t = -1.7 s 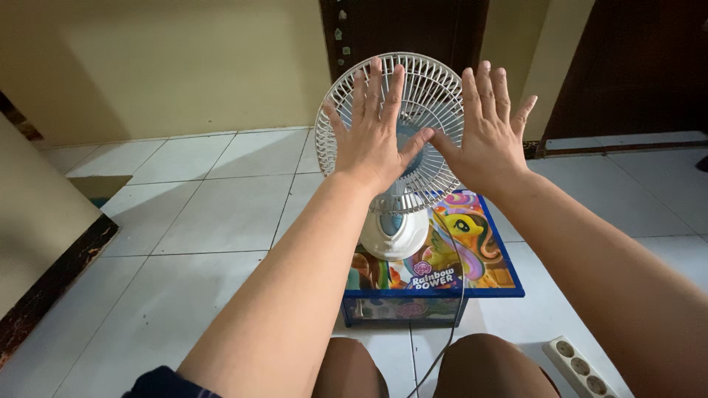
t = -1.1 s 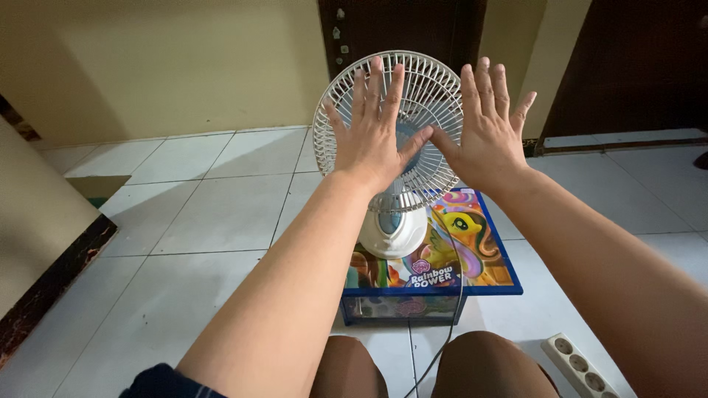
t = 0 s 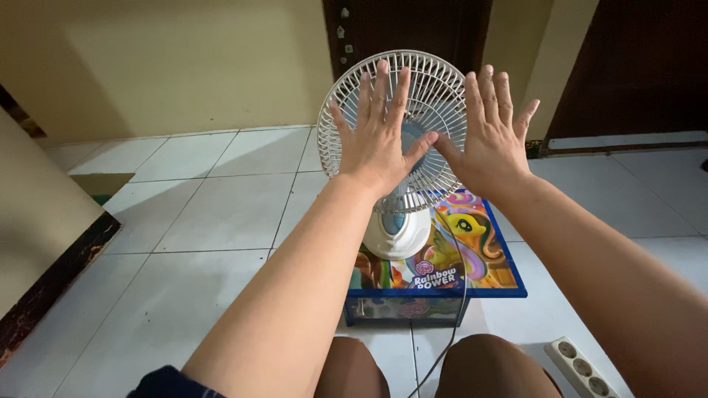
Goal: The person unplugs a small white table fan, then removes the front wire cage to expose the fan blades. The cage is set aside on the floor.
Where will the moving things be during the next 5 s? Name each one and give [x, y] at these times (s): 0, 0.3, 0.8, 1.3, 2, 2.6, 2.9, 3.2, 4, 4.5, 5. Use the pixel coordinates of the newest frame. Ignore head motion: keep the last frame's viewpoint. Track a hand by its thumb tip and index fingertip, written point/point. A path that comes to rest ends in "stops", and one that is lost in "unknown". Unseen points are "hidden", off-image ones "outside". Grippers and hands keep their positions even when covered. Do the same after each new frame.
grey fan power cord with plug: [465, 291] [465, 291] [465, 291] [465, 291] [465, 291] [465, 291] [465, 291] [465, 291] [465, 291] [465, 291] [455, 268]
left hand: [436, 140]/[408, 71] [436, 139]/[408, 70] [433, 141]/[404, 76] [418, 152]/[383, 97] [409, 162]/[372, 113] [390, 169]/[347, 126] [386, 171]/[341, 130] [385, 174]/[333, 135] [396, 209]/[332, 183] [408, 235]/[351, 209] [428, 248]/[372, 217]
right hand: [431, 139]/[473, 77] [431, 138]/[475, 75] [432, 138]/[476, 79] [433, 147]/[479, 93] [433, 157]/[475, 109] [432, 164]/[481, 118] [433, 167]/[484, 125] [433, 172]/[486, 129] [432, 214]/[470, 191] [446, 273]/[473, 249] [450, 290]/[460, 276]

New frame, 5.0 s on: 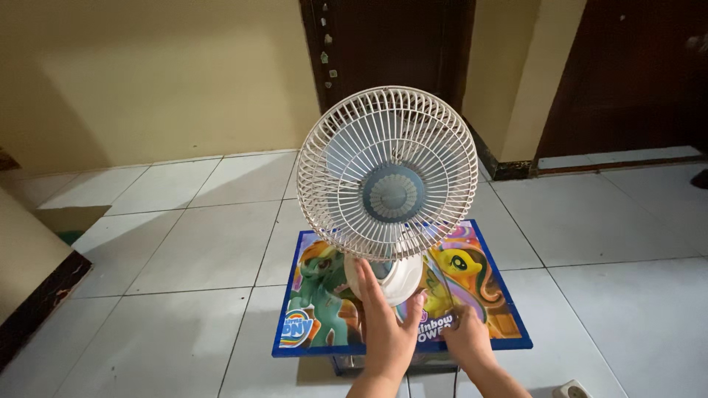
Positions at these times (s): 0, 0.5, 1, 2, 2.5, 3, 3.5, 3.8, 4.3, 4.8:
grey fan power cord with plug: [451, 307] [456, 315] [527, 350] [646, 290] [683, 214] [677, 234] [694, 269] outside [695, 213] [662, 209]
left hand: [421, 294]/[359, 260] [460, 348]/[426, 314] [523, 389]/outside [571, 211]/[593, 213] [657, 291]/[665, 283] [631, 249]/[652, 263] [636, 216]/[660, 224] [647, 199]/[677, 201] [644, 180]/[646, 192] [699, 233]/outside
right hand: [447, 328]/[457, 311] [454, 335]/[451, 340] [502, 285]/[492, 284] [588, 297]/[576, 311] [624, 227]/[614, 237] [652, 260]/[639, 255] [622, 338]/[622, 337] [614, 360]/[610, 359] [668, 320]/[662, 334] [680, 281]/[680, 281]

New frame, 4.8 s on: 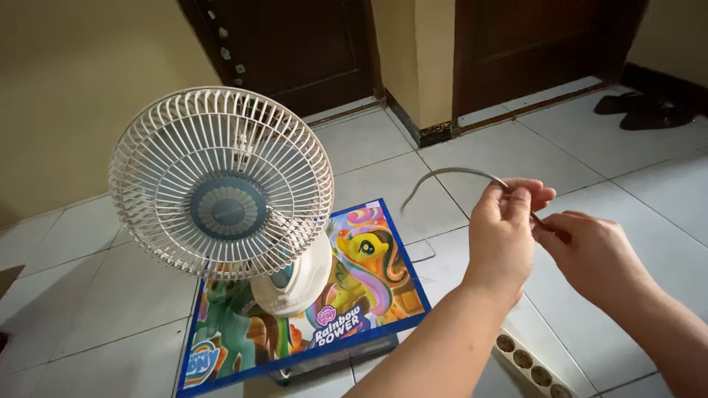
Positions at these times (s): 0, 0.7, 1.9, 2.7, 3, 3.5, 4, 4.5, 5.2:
grey fan power cord with plug: [476, 172] [463, 199] [445, 261] [446, 251] [447, 248] [462, 263] stops
left hand: [521, 188]/[540, 187] [496, 207]/[514, 205] [470, 295]/[476, 293] [470, 300]/[475, 300] [466, 301]/[471, 301] [473, 304]/[469, 303] [477, 302]/[486, 308] [452, 311]/[463, 320] [452, 317]/[462, 333]
right hand: [536, 232]/[540, 231] [553, 255]/[546, 255] [512, 328]/[509, 326] [508, 330]/[506, 331] [506, 330]/[504, 331] [506, 336]/[505, 311] [531, 327]/[528, 322] [593, 359]/[568, 361] [584, 383]/[550, 380]

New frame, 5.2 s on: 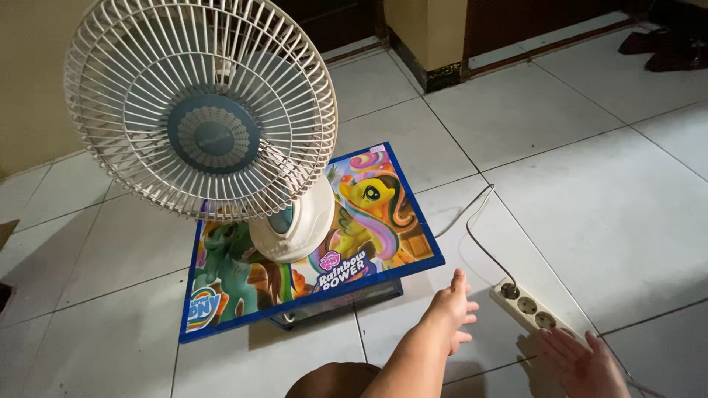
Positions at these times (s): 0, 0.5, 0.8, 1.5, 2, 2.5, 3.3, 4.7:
grey fan power cord with plug: [470, 220] [470, 220] [470, 220] [470, 220] [470, 220] [463, 220] [465, 226] [467, 234]
left hand: [458, 270]/[467, 287] [465, 273]/[476, 290] [468, 274]/[479, 291] [481, 269]/[480, 284] [491, 271]/[483, 274] [502, 289]/[492, 274] [502, 276]/[492, 289] [496, 299]/[499, 294]
right hand: [590, 335]/[554, 332] [586, 326]/[546, 326] [586, 321]/[544, 320] [566, 303]/[543, 300] [539, 292]/[534, 287] [512, 292]/[517, 279] [505, 295]/[505, 289] [504, 306]/[505, 301]

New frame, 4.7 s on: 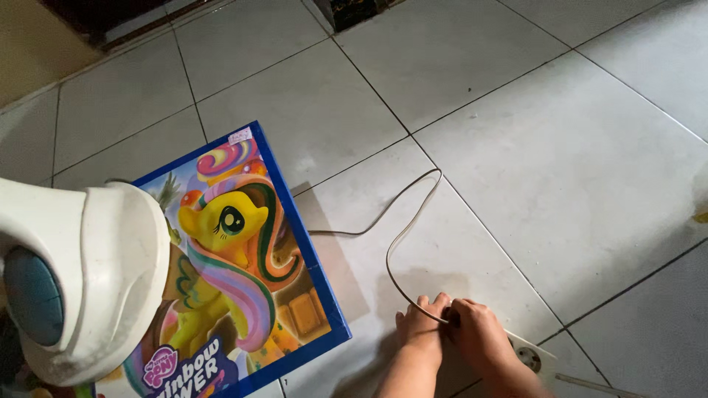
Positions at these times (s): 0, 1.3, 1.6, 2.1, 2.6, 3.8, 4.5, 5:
grey fan power cord with plug: [396, 240] [391, 208] [399, 190] [406, 184] [323, 195] [75, 272] [96, 286] [124, 271]
left hand: [440, 316]/[444, 308] [445, 310]/[450, 284] [450, 303]/[448, 270] [448, 321]/[458, 271] [375, 382]/[399, 313] outside outside outside
right hand: [451, 325]/[451, 318] [471, 278]/[476, 279] [473, 281]/[479, 277] [466, 277]/[474, 276] [399, 306]/[415, 316] outside/[37, 340] [74, 374]/[105, 332] [99, 353]/[131, 345]

